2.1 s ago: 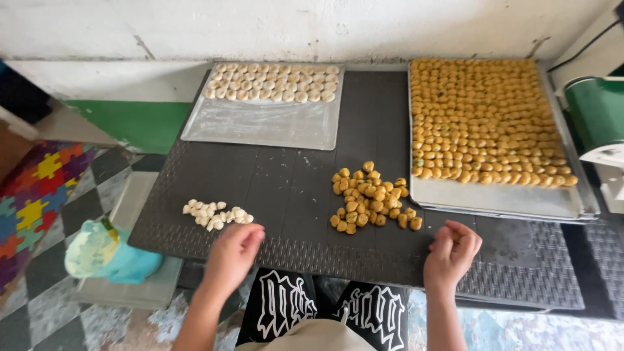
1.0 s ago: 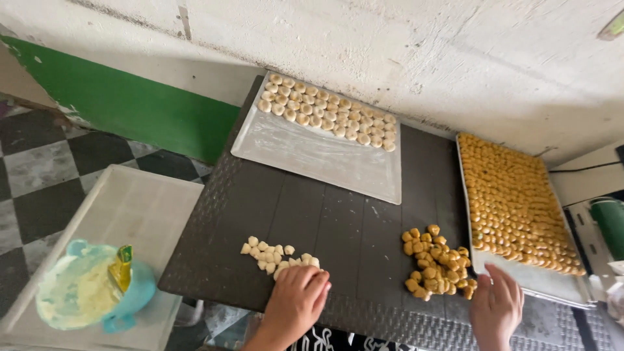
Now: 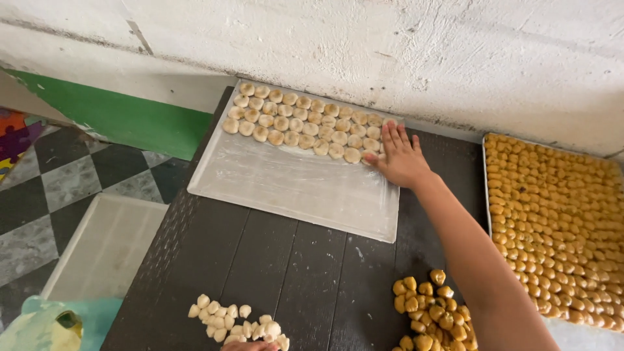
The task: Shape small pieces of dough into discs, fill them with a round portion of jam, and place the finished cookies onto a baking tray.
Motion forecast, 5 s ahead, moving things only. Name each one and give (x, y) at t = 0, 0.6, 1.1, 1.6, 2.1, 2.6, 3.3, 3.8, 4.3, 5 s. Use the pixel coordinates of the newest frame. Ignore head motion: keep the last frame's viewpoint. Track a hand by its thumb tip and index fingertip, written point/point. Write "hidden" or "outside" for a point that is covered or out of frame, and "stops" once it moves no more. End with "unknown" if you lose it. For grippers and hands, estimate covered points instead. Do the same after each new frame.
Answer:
left hand: (277, 343)/(276, 342) outside outside outside outside (257, 350)/outside outside outside (272, 343)/(283, 325) outside
right hand: (363, 155)/(382, 128) (338, 156)/(355, 125) (310, 124)/(330, 99) (274, 135)/(291, 105) (243, 111)/(265, 84) (221, 126)/(238, 94) (240, 135)/(244, 98) outside outside outside

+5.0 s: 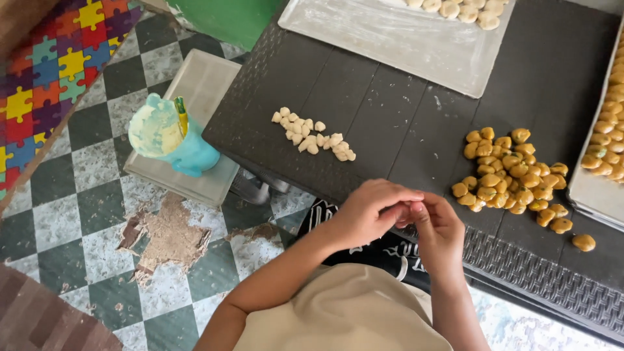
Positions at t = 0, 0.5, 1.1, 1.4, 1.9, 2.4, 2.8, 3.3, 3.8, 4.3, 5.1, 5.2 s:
white dough piece: hidden hidden (406, 191) (406, 193) (405, 194) (406, 192) (410, 200) (412, 174) (414, 187) (405, 190) (407, 187) (396, 187)
golden jam ball: hidden hidden hidden hidden (459, 191) (432, 200) (412, 207) (416, 177) hidden hidden hidden hidden
left hand: (410, 209)/(421, 197) (407, 202)/(417, 177) (408, 222)/(414, 185) (411, 207)/(413, 186) (405, 189)/(405, 189) (405, 202)/(405, 185) (409, 200)/(409, 188) (420, 185)/(421, 169) (415, 184)/(419, 165) (396, 163)/(411, 145) (366, 177)/(370, 164) (389, 201)/(393, 177)
right hand: (415, 204)/(412, 195) (398, 197)/(405, 189) (457, 194)/(457, 178) (464, 201)/(468, 198) (452, 194)/(466, 181) (408, 192)/(416, 175) (402, 208)/(412, 191) (424, 178)/(419, 173) (417, 189)/(427, 166) (405, 187)/(415, 166) (402, 192)/(406, 167) (393, 196)/(400, 165)

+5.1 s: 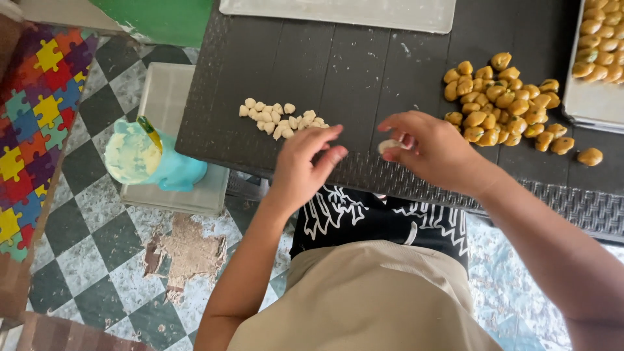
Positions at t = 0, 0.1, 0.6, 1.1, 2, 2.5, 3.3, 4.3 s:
white dough piece: (391, 148) (378, 151) (407, 53) stops
white dough piece: hidden hidden hidden (397, 146) (392, 145) (392, 152) (407, 159) (388, 145)
golden jam ball: hidden hidden hidden (446, 132) (446, 132) (402, 143) (408, 166) hidden
left hand: (344, 148)/(344, 134) (372, 167)/(369, 142) (335, 130)/(331, 125) (378, 146)/(383, 123) (397, 181)/(399, 149) (392, 147)/(389, 147) (395, 166)/(396, 152) (387, 148)/(384, 142)
right hand: (384, 154)/(383, 128) (374, 161)/(375, 127) (399, 97)/(401, 89) (396, 153)/(394, 138) (446, 142)/(454, 143) (397, 149)/(402, 138) (401, 175)/(402, 150) (390, 149)/(393, 123)

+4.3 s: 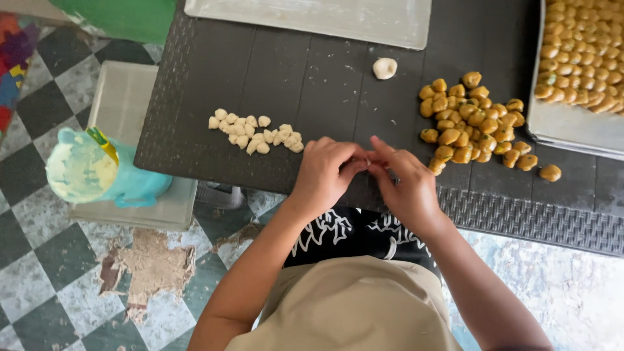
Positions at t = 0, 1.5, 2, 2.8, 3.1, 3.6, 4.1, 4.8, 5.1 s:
white dough piece: (369, 162) (357, 82) (350, 78) stops
white dough piece: hidden hidden (352, 158) (372, 164) (373, 162) (373, 162) (373, 158) (389, 167) (384, 156)
small pointed dough piece: hidden hidden (341, 143) (332, 105) stops
golden jam ball: hidden hidden hidden hidden hidden (418, 174) (368, 165) (387, 169) (383, 160)
left hand: (367, 164)/(364, 158) (292, 146)/(298, 131) (333, 147)/(336, 134) (375, 187)/(371, 154) (374, 197)/(372, 170) (369, 165)/(368, 162) (369, 156)/(366, 153) (380, 178)/(380, 154) (387, 171)/(387, 154)
right hand: (370, 165)/(374, 140) (355, 116)/(359, 99) (359, 167)/(359, 147) (365, 184)/(376, 157) (420, 164)/(423, 148) (416, 182)/(419, 166) (375, 174)/(376, 166) (386, 170)/(388, 161) (383, 168)/(379, 156)

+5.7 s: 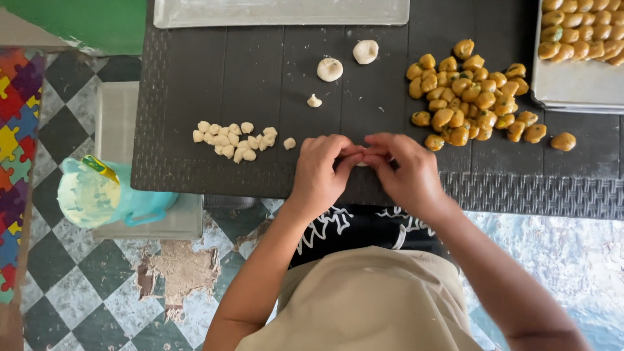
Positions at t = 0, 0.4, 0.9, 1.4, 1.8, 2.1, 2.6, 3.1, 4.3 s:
white dough piece: (362, 158) (360, 161) (363, 167) (352, 85) stops
white dough piece: (290, 143) (290, 143) (316, 149) (345, 154) (377, 162) (371, 162) (377, 161) (370, 159) (365, 163)
golden jam ball: (434, 142) (434, 142) (434, 142) (434, 142) (434, 142) (434, 142) (433, 131) (375, 158) (368, 167)
left hand: (366, 156)/(355, 154) (336, 150)/(343, 136) (308, 152)/(310, 138) (340, 161)/(339, 142) (379, 198)/(371, 156) (376, 201)/(376, 164) (371, 162)/(369, 163) (375, 171)/(371, 158) (367, 168)/(363, 159)
right hand: (365, 157)/(368, 139) (356, 165)/(359, 138) (364, 174)/(363, 159) (339, 164)/(341, 149) (372, 188)/(372, 163) (435, 126)/(425, 103) (423, 139)/(440, 119) (371, 165)/(377, 134) (366, 176)/(368, 159)

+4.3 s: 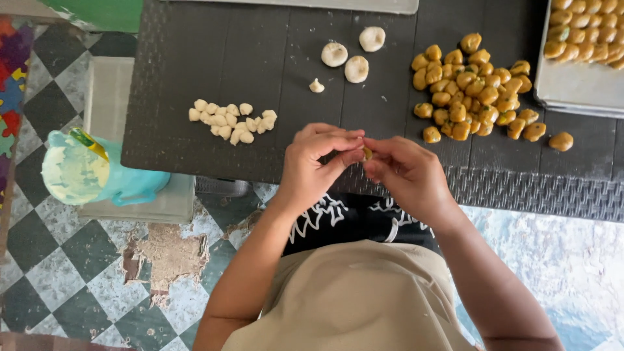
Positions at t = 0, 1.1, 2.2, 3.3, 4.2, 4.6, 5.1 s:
white dough piece: (364, 149) (365, 155) (390, 70) stops
white dough piece: hidden hidden (359, 134) (362, 139) (360, 154) (377, 149) (375, 145)
golden jam ball: (431, 135) (431, 135) (431, 135) (404, 118) (363, 156) (379, 148) (376, 145)
left hand: (367, 153)/(363, 145) (342, 147)/(353, 143) (343, 135)/(350, 114) (362, 138)/(360, 133) (359, 156)/(361, 146) (365, 171)/(361, 135) (377, 154)/(372, 135)
right hand: (364, 163)/(368, 145) (359, 165)/(361, 129) (365, 139)/(360, 130) (402, 129)/(402, 111) (357, 160)/(364, 148) (382, 154)/(386, 142) (383, 148)/(373, 145)

